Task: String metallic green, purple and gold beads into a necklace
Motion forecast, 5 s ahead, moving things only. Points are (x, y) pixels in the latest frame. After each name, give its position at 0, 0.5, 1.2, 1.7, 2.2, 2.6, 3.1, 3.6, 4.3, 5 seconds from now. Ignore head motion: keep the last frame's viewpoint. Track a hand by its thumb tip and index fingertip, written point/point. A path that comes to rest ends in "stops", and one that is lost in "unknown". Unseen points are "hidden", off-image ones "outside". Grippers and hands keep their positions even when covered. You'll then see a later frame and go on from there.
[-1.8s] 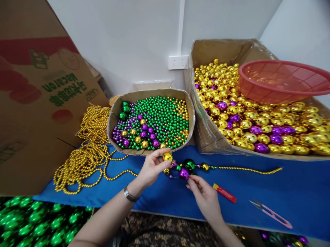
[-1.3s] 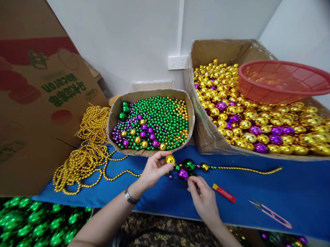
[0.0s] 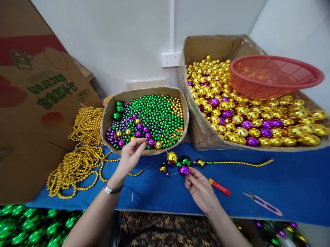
partly strung bead necklace: (184, 166) (185, 165) (185, 164) (188, 165) (188, 165) (185, 165) (190, 166) (196, 171) (186, 171) (185, 173)
long beading needle: (176, 163) (180, 162) (178, 161) (183, 160) (182, 161) (178, 161) (186, 161) (195, 165) (180, 175) (177, 182)
large gold bead: (172, 158) (175, 156) (173, 157) (178, 155) (176, 155) (172, 155) (178, 154) (187, 159) (173, 171) (170, 178)
small purple bead: hidden hidden hidden hidden (164, 127) (160, 143) (173, 167) (186, 194) (160, 162) (163, 174)
left hand: (146, 144)/(148, 140) (155, 139)/(156, 134) (160, 129)/(161, 131) (161, 128)/(164, 126) (163, 129)/(164, 126) (160, 142)/(161, 139) (180, 182)/(181, 180) (189, 195)/(191, 184) (159, 160)/(162, 158) (162, 173)/(161, 169)
right hand: (189, 175)/(188, 169) (193, 175)/(191, 168) (192, 174)/(190, 167) (198, 173)/(195, 167) (196, 174)/(194, 167) (193, 175)/(191, 167) (202, 173)/(200, 165) (212, 179)/(208, 170) (201, 184)/(196, 177) (192, 187)/(188, 182)

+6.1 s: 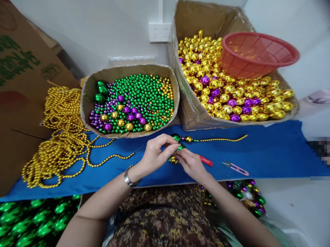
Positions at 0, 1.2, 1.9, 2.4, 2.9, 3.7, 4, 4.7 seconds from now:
partly strung bead necklace: (176, 145) (158, 138) (155, 136) (155, 137) (154, 136) (160, 136) (157, 136) (156, 136)
long beading needle: hidden (282, 122) (288, 131) hidden hidden (247, 128) (228, 124) (217, 127)
left hand: (177, 146)/(178, 144) (155, 159)/(160, 147) (155, 155)/(159, 154) (152, 155)/(154, 156) (145, 154)/(149, 155) (174, 151)/(177, 144) (205, 146)/(204, 145) (188, 145)/(189, 141)
right hand: (177, 155)/(173, 155) (256, 143)/(248, 140) (296, 126)/(286, 127) unknown

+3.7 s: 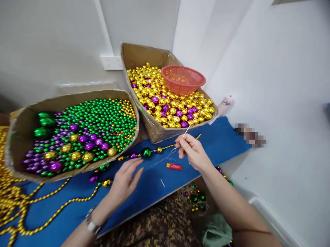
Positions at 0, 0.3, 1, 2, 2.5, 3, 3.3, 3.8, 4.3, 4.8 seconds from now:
partly strung bead necklace: (124, 158) (120, 160) (120, 159) (120, 159) (121, 159) (117, 161) stops
long beading needle: (184, 134) (172, 134) (166, 138) (165, 140) (188, 128) (192, 125) (160, 145) (152, 150) (131, 170) (125, 167)
large green bead: (42, 133) (42, 133) (42, 133) (42, 133) (42, 133) (42, 133) (42, 133) (42, 133) (40, 135) (59, 136)
left hand: (140, 170)/(143, 162) (161, 157)/(163, 156) (149, 160)/(149, 156) (153, 171)/(153, 174) (129, 179)/(134, 173) (130, 183)/(134, 174) (111, 165)/(114, 161) (76, 141)/(78, 139) (47, 138)/(44, 132) (52, 134)/(58, 131)
right hand: (181, 138)/(177, 142) (166, 144)/(163, 147) (157, 150)/(155, 152) (157, 149)/(155, 151) (173, 140)/(170, 143) (180, 139)/(178, 140) (158, 162)/(155, 163) (159, 165)/(156, 167) (143, 173)/(140, 174) (135, 172)/(131, 173)

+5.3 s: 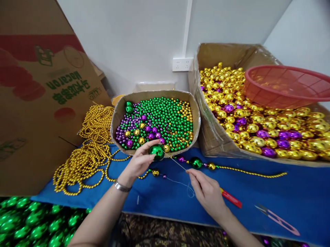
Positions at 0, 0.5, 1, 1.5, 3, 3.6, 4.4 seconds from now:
long beading needle: (179, 165) (178, 165) (179, 171) (182, 170) (189, 177) (194, 164) (194, 164)
large green bead: (157, 152) (155, 157) (167, 164) (171, 159) (184, 170) (199, 168) (198, 168)
left hand: (154, 154)/(157, 139) (155, 164)/(160, 146) (168, 168)/(167, 153) (173, 163)/(171, 150) (184, 174)/(184, 157) (175, 142)/(176, 142) (173, 142)/(176, 143)
right hand: (191, 175)/(186, 171) (197, 176)/(191, 171) (191, 181)/(186, 176) (195, 181)/(189, 178) (199, 183)/(192, 180) (209, 181)/(204, 179) (207, 180)/(202, 177)

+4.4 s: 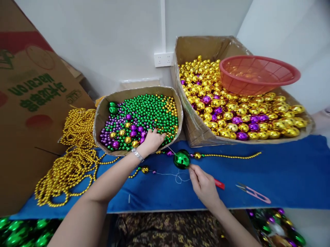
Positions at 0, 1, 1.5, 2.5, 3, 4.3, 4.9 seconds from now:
long beading needle: (178, 156) (173, 156) (173, 160) (173, 171) hidden (166, 162) (166, 168)
large green bead: (181, 159) (176, 161) (176, 164) (173, 170) (173, 176) (179, 190) (179, 190)
small gold bead: hidden (159, 144) (158, 149) (164, 165) hidden hidden hidden
medium purple bead: hidden hidden (147, 143) (147, 143) (147, 143) (149, 151) (154, 162)
left hand: (159, 138)/(162, 138) (157, 142)/(161, 140) (157, 147)/(161, 144) (164, 164)/(164, 159) (163, 161)/(166, 162) (148, 150)/(152, 144) (157, 162)/(155, 155)
right hand: (190, 170)/(186, 168) (186, 169)/(182, 168) (186, 172)/(182, 171) (182, 177)/(179, 175) (174, 171)/(169, 167) (179, 172)/(174, 169) (178, 176)/(173, 175)

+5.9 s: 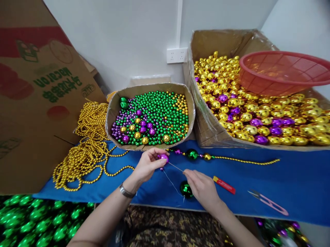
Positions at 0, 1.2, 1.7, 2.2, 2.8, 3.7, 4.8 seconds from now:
long beading needle: (175, 167) (177, 158) (178, 157) (179, 156) (177, 156) (181, 153) (178, 157)
medium purple bead: (164, 159) (183, 164) (183, 162) (184, 162) (182, 161) (187, 160) (182, 160)
small green bead: hidden hidden hidden (163, 137) (164, 144) (180, 153) (175, 154)
medium gold bead: (166, 139) (166, 139) (166, 139) (166, 139) (166, 139) (170, 141) (169, 150)
left hand: (167, 160)/(165, 153) (159, 136)/(162, 136) (158, 140)/(161, 140) (163, 138)/(164, 135) (165, 144)/(167, 141) (171, 146)/(173, 136) (170, 154)/(171, 141)
right hand: (188, 175)/(182, 173) (190, 170)/(186, 168) (191, 169)/(186, 168) (192, 169)/(187, 168) (191, 169)/(186, 167) (195, 167)/(190, 164) (193, 169)/(187, 163)

